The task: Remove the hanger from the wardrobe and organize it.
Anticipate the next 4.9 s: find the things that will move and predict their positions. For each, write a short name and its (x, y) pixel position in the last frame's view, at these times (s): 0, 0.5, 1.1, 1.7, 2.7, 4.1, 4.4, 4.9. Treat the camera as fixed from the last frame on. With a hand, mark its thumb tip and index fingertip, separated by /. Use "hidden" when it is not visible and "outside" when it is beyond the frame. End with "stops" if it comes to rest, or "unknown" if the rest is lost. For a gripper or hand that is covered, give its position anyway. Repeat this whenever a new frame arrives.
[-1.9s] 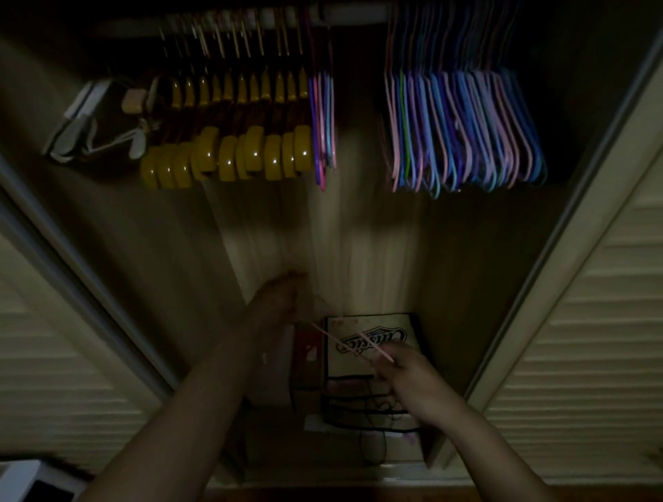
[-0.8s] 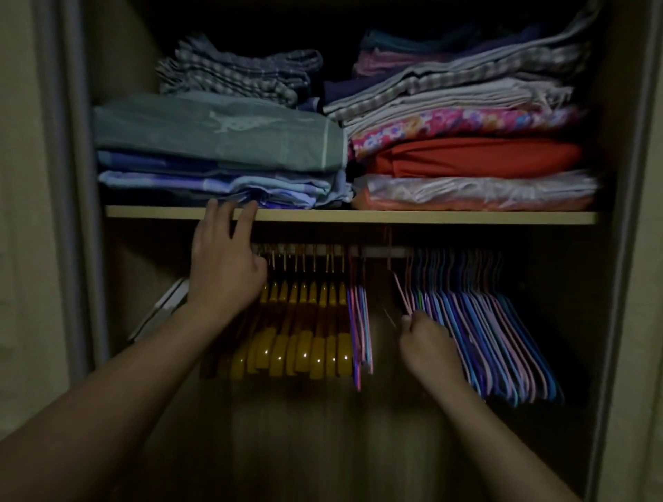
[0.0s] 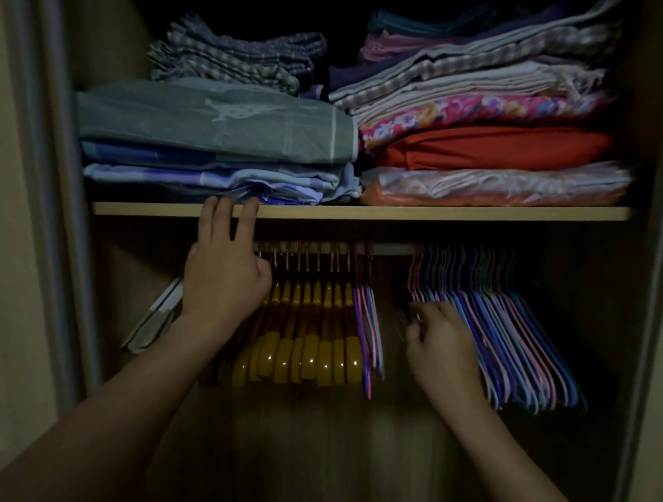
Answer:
pink wire hanger: (416, 300) (426, 324) stops
pink wire hanger: (377, 327) (377, 323) (422, 339) outside outside (413, 414) (415, 338) (417, 304)
left hand: (258, 258)/(249, 199) (256, 257)/(249, 200) (256, 258)/(247, 198) outside outside (278, 353)/(278, 324) (266, 283)/(254, 213) (263, 263)/(255, 200)
right hand: (414, 326)/(411, 301) (379, 341)/(373, 330) (409, 305)/(394, 308) outside (455, 483)/(449, 498) (459, 460)/(455, 481) (441, 381)/(444, 404) (422, 332)/(429, 308)

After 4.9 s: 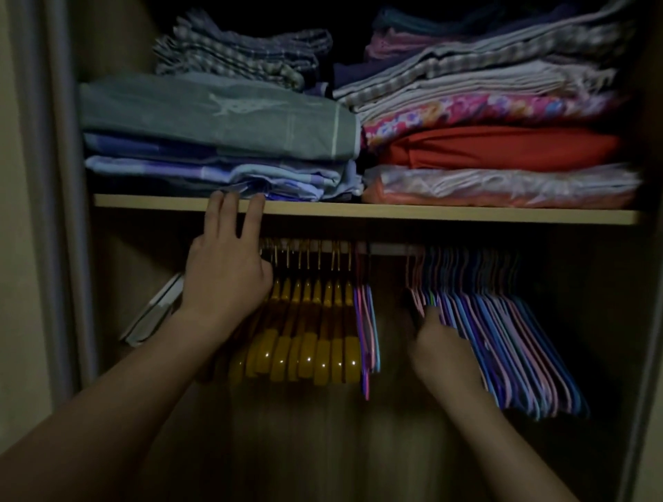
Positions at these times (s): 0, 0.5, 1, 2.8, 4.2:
pink wire hanger: (417, 305) (419, 306) (422, 326) stops
light blue wire hanger: (374, 326) (374, 326) (371, 316) outside outside
left hand: (262, 259)/(255, 195) (266, 256)/(253, 192) (262, 255)/(253, 191) outside outside
right hand: (421, 332)/(429, 309) (427, 337)/(425, 317) (360, 331)/(368, 313) outside outside

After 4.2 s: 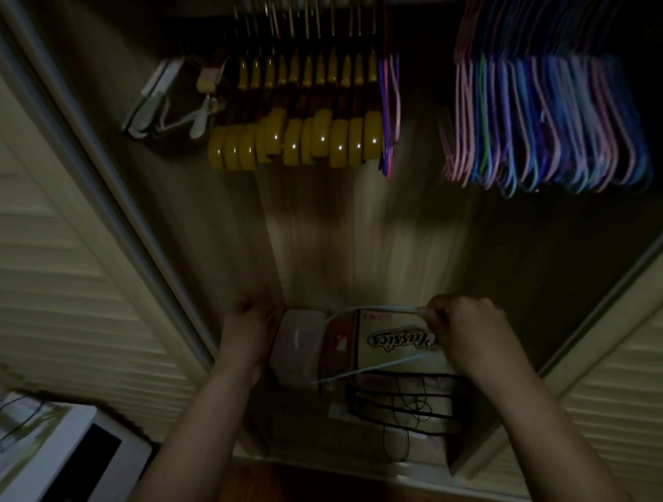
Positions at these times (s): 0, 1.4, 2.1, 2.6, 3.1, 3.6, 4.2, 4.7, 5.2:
light blue wire hanger: (368, 342) (456, 97) (454, 110) stops
light purple wire hanger: (396, 98) (396, 98) (396, 98) (399, 96) (444, 79) (415, 172) (365, 377) (370, 375) (316, 346)
left hand: (266, 292)/(276, 292) outside outside outside outside outside (279, 354)/(293, 356) (284, 361)/(299, 366) (257, 344)/(264, 332)
right hand: (417, 308)/(420, 321) (472, 111)/(482, 55) (419, 54)/(415, 35) (393, 105)/(402, 92) (449, 14)/(444, 3) (439, 126)/(434, 127) (405, 317)/(398, 329) (404, 297)/(406, 283) (383, 396)/(372, 360)

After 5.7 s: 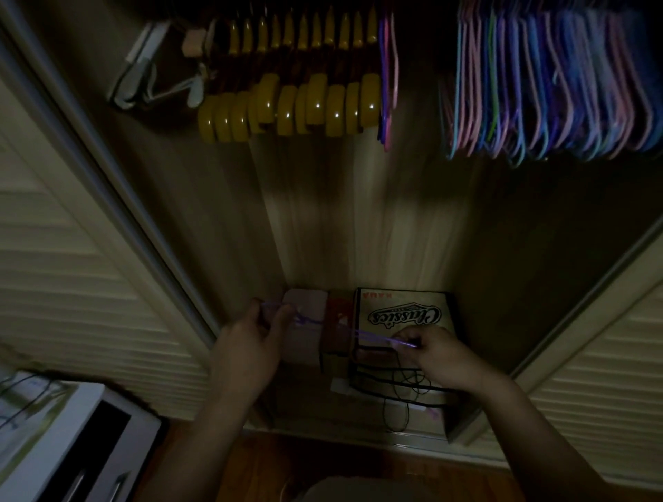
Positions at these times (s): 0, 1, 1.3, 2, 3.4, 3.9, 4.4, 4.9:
light purple wire hanger: (337, 326) (470, 218) (450, 85) (438, 9) hidden hidden hidden hidden
pale pink wire hanger: (395, 62) (395, 62) (395, 62) (395, 62) (402, 11) (420, 62) (432, 46) outside
left hand: (287, 307)/(272, 317) (363, 181)/(369, 162) (239, 4)/outside outside outside outside outside outside
right hand: (391, 342)/(387, 351) (518, 233)/(508, 261) (478, 123)/(490, 61) (446, 53)/outside (409, 22)/(405, 3) (432, 46)/(423, 34) outside outside

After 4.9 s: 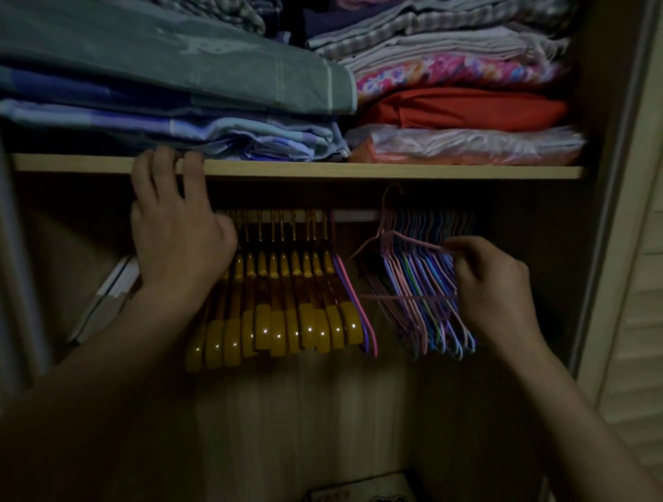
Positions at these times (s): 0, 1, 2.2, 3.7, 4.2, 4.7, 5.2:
pale pink wire hanger: (404, 269) (404, 333) outside (394, 282) (379, 272) (383, 266) (387, 279)
hot pink wire hanger: (358, 303) (358, 303) (358, 303) (358, 303) (358, 303) (358, 303) (346, 293)
left hand: (216, 213)/(191, 158) (212, 232)/(185, 172) outside (211, 215)/(198, 140) (216, 227)/(193, 146) (221, 223)/(195, 149) (220, 223)/(196, 148)
right hand: (459, 256)/(445, 240) (443, 395)/(439, 360) outside (414, 317)/(411, 332) (397, 303)/(390, 268) (390, 309)/(390, 279) (354, 302)/(363, 292)

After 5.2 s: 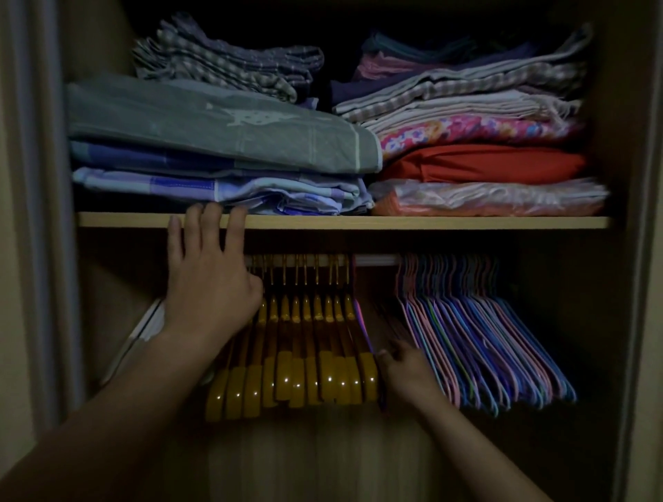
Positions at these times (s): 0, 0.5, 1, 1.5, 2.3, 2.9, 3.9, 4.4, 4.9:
hot pink wire hanger: (371, 342) (400, 334) (417, 328) (421, 347) stops
dark purple wire hanger: (366, 340) (366, 340) (366, 340) (366, 343) (399, 331) (415, 347) stops
glossy wooden hanger: (359, 347) (359, 347) (359, 347) (359, 347) (359, 347) (360, 342) (390, 334) (389, 334) (396, 347)
left hand: (253, 272)/(235, 205) (249, 273)/(233, 206) (249, 274)/(234, 205) (250, 273)/(233, 205) (249, 274)/(235, 206) (241, 270)/(237, 205) (252, 295)/(241, 222) (310, 365)/(287, 335) (274, 415)/(263, 355)
right hand: (378, 350)/(387, 339) (410, 353)/(407, 338) (427, 349)/(419, 335) (362, 355)/(370, 343) (419, 357)/(414, 334) (326, 374)/(349, 333) (372, 372)/(380, 327) (359, 356)/(369, 324) (282, 403)/(264, 346)

